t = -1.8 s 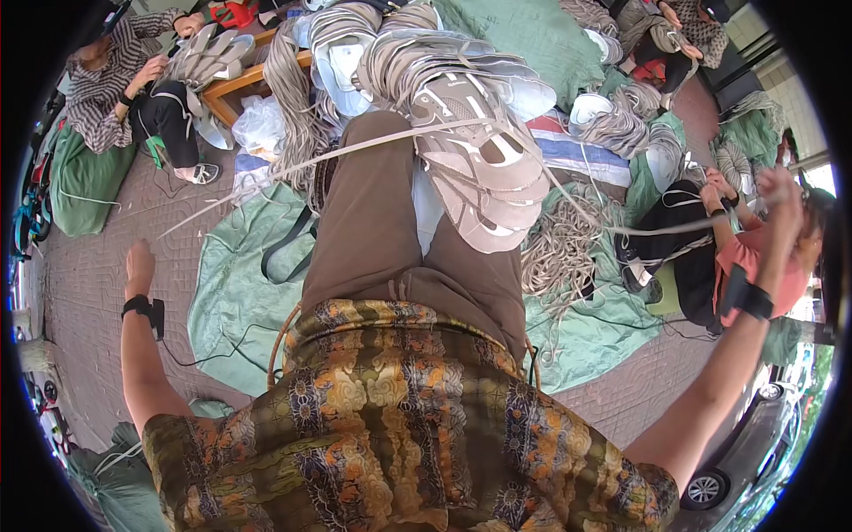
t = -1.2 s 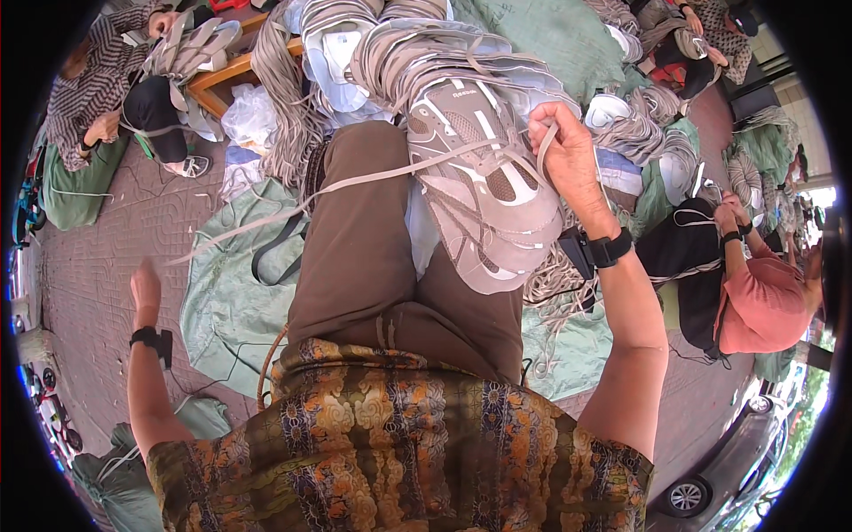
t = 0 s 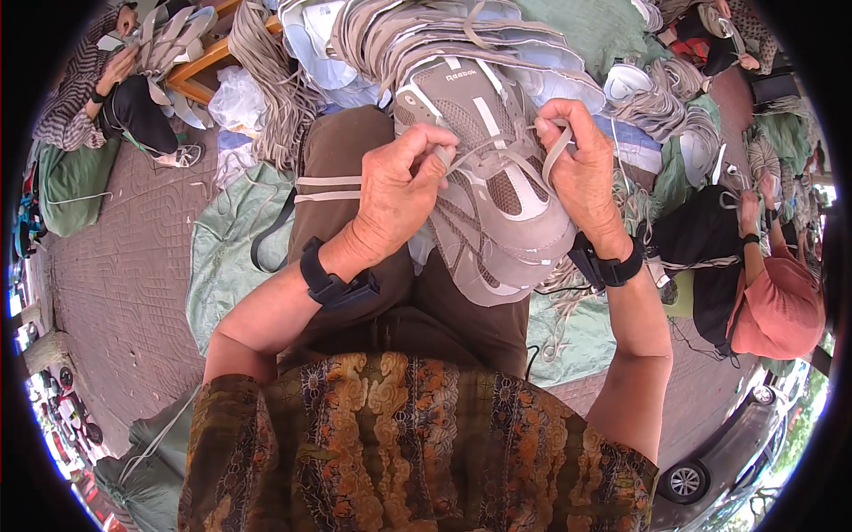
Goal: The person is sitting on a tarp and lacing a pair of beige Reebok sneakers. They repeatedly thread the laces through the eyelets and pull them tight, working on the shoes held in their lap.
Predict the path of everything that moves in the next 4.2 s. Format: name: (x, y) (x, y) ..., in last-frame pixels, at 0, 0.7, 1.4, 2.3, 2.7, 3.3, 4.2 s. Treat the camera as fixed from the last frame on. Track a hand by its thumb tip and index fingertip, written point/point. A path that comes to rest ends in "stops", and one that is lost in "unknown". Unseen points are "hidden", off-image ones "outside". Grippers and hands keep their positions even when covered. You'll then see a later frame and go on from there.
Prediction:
left hand: (444, 152)/(454, 145) (446, 166)/(453, 152) (449, 169)/(462, 138) (433, 143)/(459, 114) (461, 151)/(476, 120) (449, 177)/(445, 150) (464, 164)/(443, 156)
right hand: (541, 124)/(544, 114) (525, 124)/(527, 112) (527, 123)/(530, 110) (575, 119)/(559, 102) (518, 121)/(507, 109) (538, 128)/(523, 117) (537, 122)/(528, 119)

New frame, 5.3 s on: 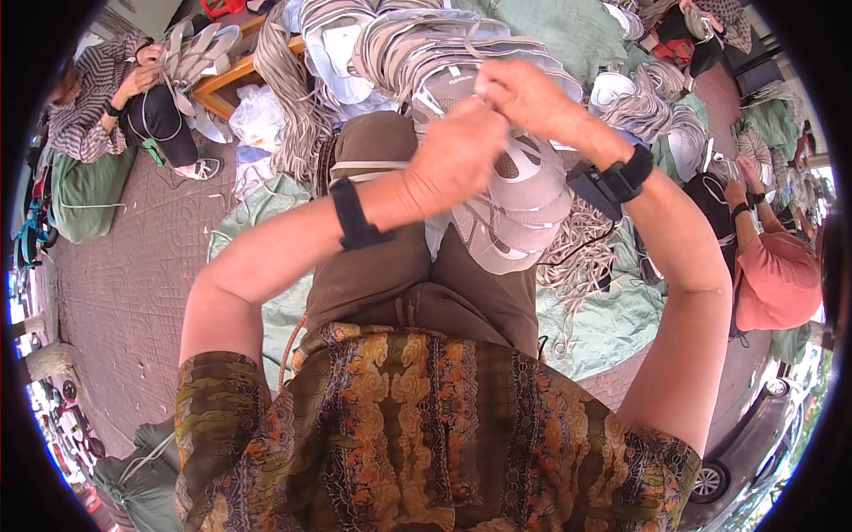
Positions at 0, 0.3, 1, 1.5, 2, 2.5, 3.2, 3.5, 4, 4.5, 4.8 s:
beige flat shoelace: (501, 138) (485, 170) (485, 152) (475, 131) (493, 130) (490, 129) (484, 131) (483, 132) (483, 134) (479, 133) (486, 130)
left hand: (493, 150)/(498, 143) (530, 333)/(537, 323) (604, 451)/(604, 445) outside (465, 138)/(458, 136) (404, 129)/(402, 126) (219, 202)/(220, 203) (237, 209)/(235, 211) (242, 206)/(243, 206) (202, 200)/(203, 197) (260, 174)/(264, 165)
right hand: (481, 83)/(490, 91) (399, 137)/(419, 144) (534, 136)/(540, 132) (527, 150)/(532, 150) (588, 119)/(587, 114) (615, 82)/(596, 84) (527, 104)/(529, 119) (515, 96)/(518, 109) (515, 108)/(517, 118) (509, 103)/(509, 111) (514, 115)/(512, 112)

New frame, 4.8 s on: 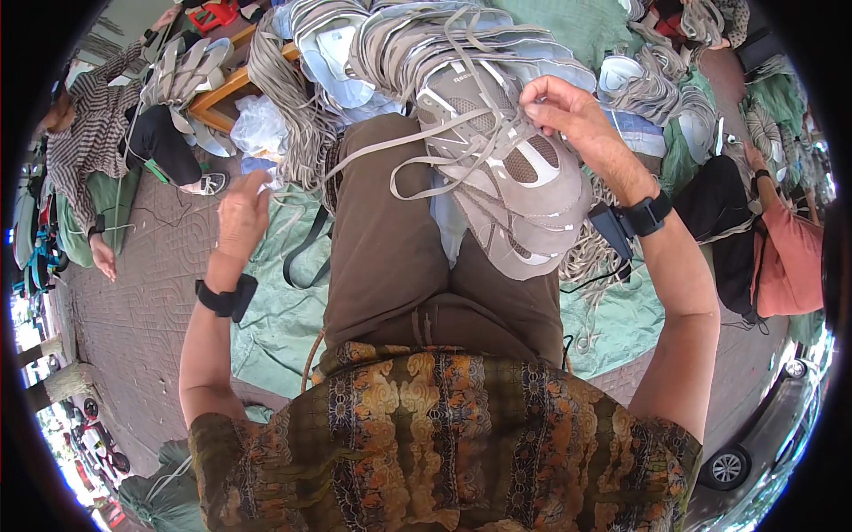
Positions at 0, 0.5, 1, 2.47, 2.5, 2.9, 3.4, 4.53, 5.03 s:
left hand: (265, 189)/(267, 180) (409, 145)/(415, 123) (418, 140)/(423, 135) (343, 179)/(354, 171) (343, 178)/(355, 169) (469, 170)/(463, 155) (459, 157)/(458, 147) (476, 154)/(478, 142) (480, 141)/(485, 119)
right hand: (528, 110)/(525, 106) (519, 122)/(523, 116) (552, 123)/(542, 107) (528, 108)/(520, 105) (528, 108)/(520, 105) (520, 105)/(499, 87) (504, 111)/(513, 103) (683, 15)/(693, 24) unknown

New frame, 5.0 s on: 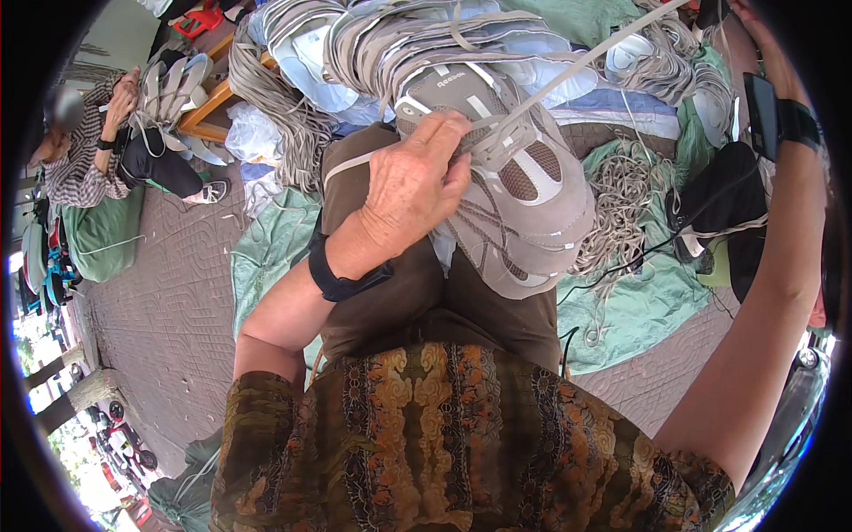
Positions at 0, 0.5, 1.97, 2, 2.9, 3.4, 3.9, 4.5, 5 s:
beige flat shoelace: (498, 136) (495, 143) (462, 150) (462, 150) (462, 150) (470, 146) (475, 141) (477, 133) (478, 132)
beige Reebok sneaker upper: (503, 152) (501, 159) (475, 160) (476, 160) (479, 161) (479, 161) (480, 158) stops
left hand: (461, 157)/(463, 133) (456, 166)/(457, 149) (438, 91)/(428, 88) (439, 90)/(429, 88) (398, 141)/(391, 103) (414, 148)/(415, 131) (402, 151)/(405, 138) (312, 172)/(314, 165) (291, 189)/(292, 182)

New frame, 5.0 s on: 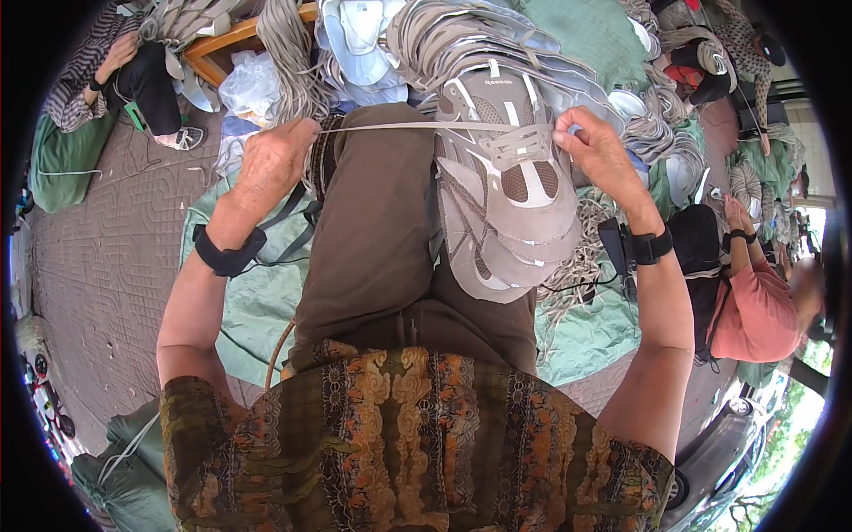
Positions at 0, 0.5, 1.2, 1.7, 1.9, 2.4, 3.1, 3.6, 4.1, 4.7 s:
left hand: (307, 139)/(310, 133) (247, 155)/(250, 152) (195, 184)/(197, 179) (181, 190)/(183, 182) (180, 187)/(181, 182) (170, 195)/(172, 186) (157, 210)/(159, 202) (131, 259)/(131, 256) (215, 171)/(226, 154) (452, 130)/(460, 126)
right hand: (556, 134)/(560, 132) (563, 140)/(563, 136) (588, 144)/(586, 137) (650, 178)/(646, 178) (652, 184)/(649, 182) (673, 174)/(673, 175) (734, 196)/(735, 190) (753, 306)/(755, 300) (688, 194)/(685, 182) (549, 118)/(548, 110)

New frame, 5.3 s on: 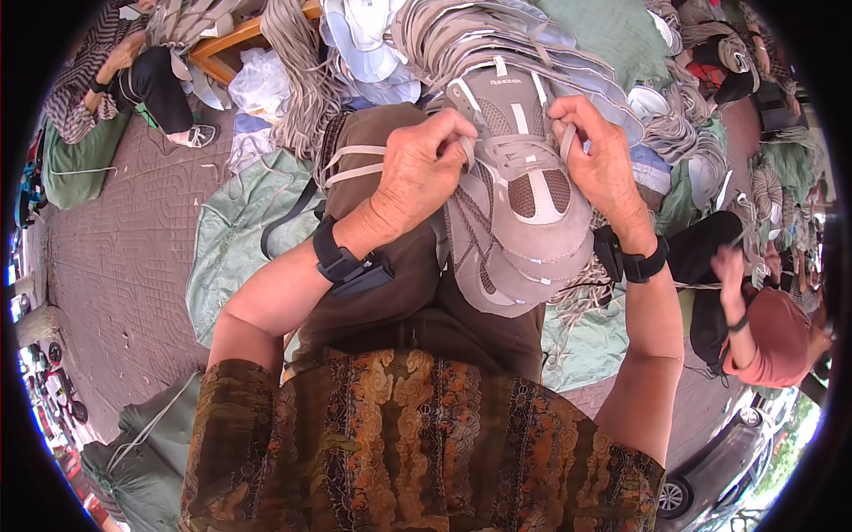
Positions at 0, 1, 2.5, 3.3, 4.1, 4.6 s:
beige flat shoelace: (519, 152) (524, 152) (524, 157) (527, 162) (510, 168) (502, 209)
left hand: (458, 145)/(468, 135) (472, 148)/(477, 139) (466, 154)/(479, 132) (485, 142)/(481, 144) (520, 282)/(513, 281) (522, 488)/(516, 473)
right hand: (569, 130)/(556, 110) (563, 124)/(559, 111) (572, 140)/(550, 122) (553, 134)/(556, 129) (499, 160)/(507, 159) (496, 155)/(487, 125)

